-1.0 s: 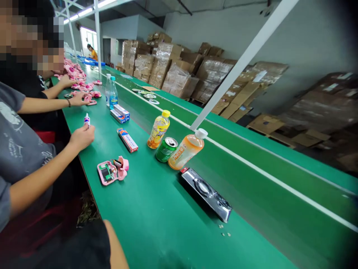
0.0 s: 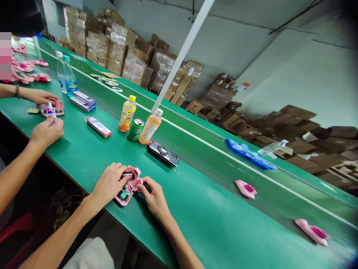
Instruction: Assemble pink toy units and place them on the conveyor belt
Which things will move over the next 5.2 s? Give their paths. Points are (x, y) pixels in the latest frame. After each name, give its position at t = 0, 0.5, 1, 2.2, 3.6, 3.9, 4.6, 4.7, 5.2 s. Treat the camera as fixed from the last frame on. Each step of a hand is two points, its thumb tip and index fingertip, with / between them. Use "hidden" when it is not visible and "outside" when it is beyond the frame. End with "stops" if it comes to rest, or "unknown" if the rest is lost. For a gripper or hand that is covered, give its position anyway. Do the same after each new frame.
pink toy camera: (128, 187) (132, 189) (129, 188) (129, 188) (129, 188) (129, 188) (130, 179) stops
small silver battery: hidden (131, 181) (128, 180) (124, 178) hidden (130, 180) (132, 183) (132, 183) (130, 190)
yellow adhesive backing paper: hidden (132, 179) (129, 178) (125, 176) hidden hidden hidden hidden hidden
left hand: (130, 173)/(128, 175) (131, 182)/(133, 184) (132, 180)/(134, 175) (128, 176)/(131, 172) unknown
right hand: (138, 182)/(136, 186) (135, 183)/(133, 175) (137, 177)/(131, 178) (131, 174)/(130, 177) unknown

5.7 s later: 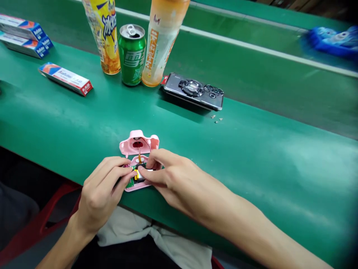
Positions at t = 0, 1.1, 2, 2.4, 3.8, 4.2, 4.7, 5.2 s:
pink toy camera: (139, 159) (140, 187) hidden hidden hidden hidden hidden (324, 82)
pink toy camera: (44, 167) (44, 167) (44, 167) (44, 167) (44, 167) (44, 167) (44, 167) (113, 177)
small silver battery: (139, 175) (146, 180) hidden hidden hidden hidden hidden hidden
left hand: (130, 172)/(134, 174) (134, 191)/(139, 181) (125, 154)/(143, 135) (133, 159)/(142, 134) (181, 193)/(181, 164) (185, 200)/(183, 167) (192, 209)/(178, 156) unknown

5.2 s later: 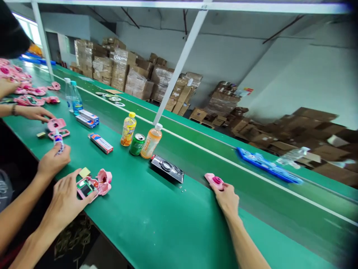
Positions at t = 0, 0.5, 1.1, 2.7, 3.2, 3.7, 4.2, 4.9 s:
pink toy camera: (215, 182) (255, 209) stops
pink toy camera: (117, 205) (140, 222) (139, 231) (129, 213) (129, 213) (129, 213) (134, 211) (136, 213)
small silver battery: (84, 173) (128, 201) (130, 212) (114, 197) (131, 210) (150, 226) (139, 215) (150, 218)
yellow adhesive backing paper: (84, 172) (128, 200) (132, 214) (116, 202) hidden hidden hidden hidden
right hand: (211, 176)/(221, 182) (158, 215)/(155, 204) (148, 207)/(148, 197) (126, 202)/(119, 203) unknown

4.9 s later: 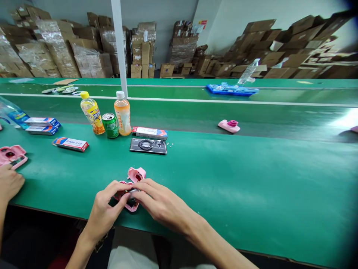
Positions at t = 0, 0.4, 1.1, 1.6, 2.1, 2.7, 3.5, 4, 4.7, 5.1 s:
pink toy camera: (133, 190) (132, 189) (130, 191) (136, 195) (136, 196) (135, 196) (139, 194) (139, 192) (136, 193) (138, 195)
small silver battery: (132, 193) (131, 195) (133, 201) (134, 209) (136, 209) (137, 204) (137, 203) (137, 203) (135, 203) (141, 204)
left hand: (129, 193)/(134, 188) (127, 189)/(131, 189) (100, 223)/(102, 241) (126, 214)/(130, 199) (130, 215)/(132, 203) (125, 208)/(127, 192) (127, 200)/(133, 196) (126, 200)/(131, 195) (129, 214)/(134, 200) (132, 213)/(137, 201)
right hand: (136, 198)/(132, 197) (134, 201)/(132, 204) (140, 205)/(130, 202) (141, 211)/(133, 207) (139, 213)/(133, 207) (146, 209)/(137, 206) (144, 207)/(138, 205) (141, 206)/(135, 204) (144, 209)/(133, 203) (148, 179)/(153, 187)

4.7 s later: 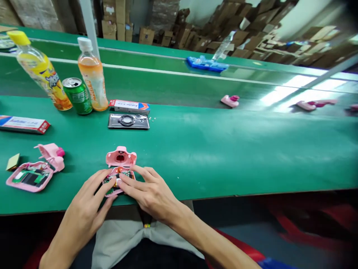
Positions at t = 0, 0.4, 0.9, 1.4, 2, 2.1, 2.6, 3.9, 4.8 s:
pink toy camera: (119, 171) (123, 176) (130, 187) (129, 174) (122, 154) (120, 154) (125, 157) (191, 97) (213, 94)
small silver battery: (119, 182) (125, 182) (129, 188) hidden hidden hidden hidden hidden hidden
small silver battery: (13, 162) (13, 162) (13, 162) (13, 162) (13, 162) (13, 162) (13, 162) (13, 162) (108, 167)
left hand: (113, 193)/(118, 179) (116, 192)/(120, 179) (116, 195)/(121, 184) (101, 170)/(103, 150) (102, 153)/(116, 139) (104, 153)/(116, 139) (108, 159)/(113, 146) unknown
right hand: (129, 186)/(117, 182) (131, 155)/(137, 163) (109, 172)/(130, 168) (133, 163)/(113, 168) (133, 130)/(131, 135) (133, 148)/(135, 148) (140, 160)/(134, 159) (188, 99)/(196, 102) (157, 161)/(154, 149)

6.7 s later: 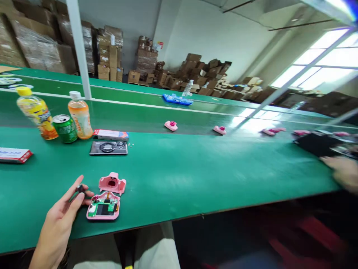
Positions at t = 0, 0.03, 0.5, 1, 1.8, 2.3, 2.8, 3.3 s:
pink toy camera: (106, 199) (106, 199) (106, 199) (111, 192) (111, 196) (112, 195) (112, 199) (108, 198)
small silver battery: (81, 189) (83, 189) (107, 199) (113, 210) (111, 210) (112, 207) (113, 209) (111, 204)
left hand: (84, 190)/(78, 177) (86, 190)/(79, 175) (100, 211)/(105, 194) (103, 216)/(113, 197) (96, 204)/(103, 198) (103, 216)/(107, 198) (101, 220)/(108, 205) (100, 219)/(103, 207)

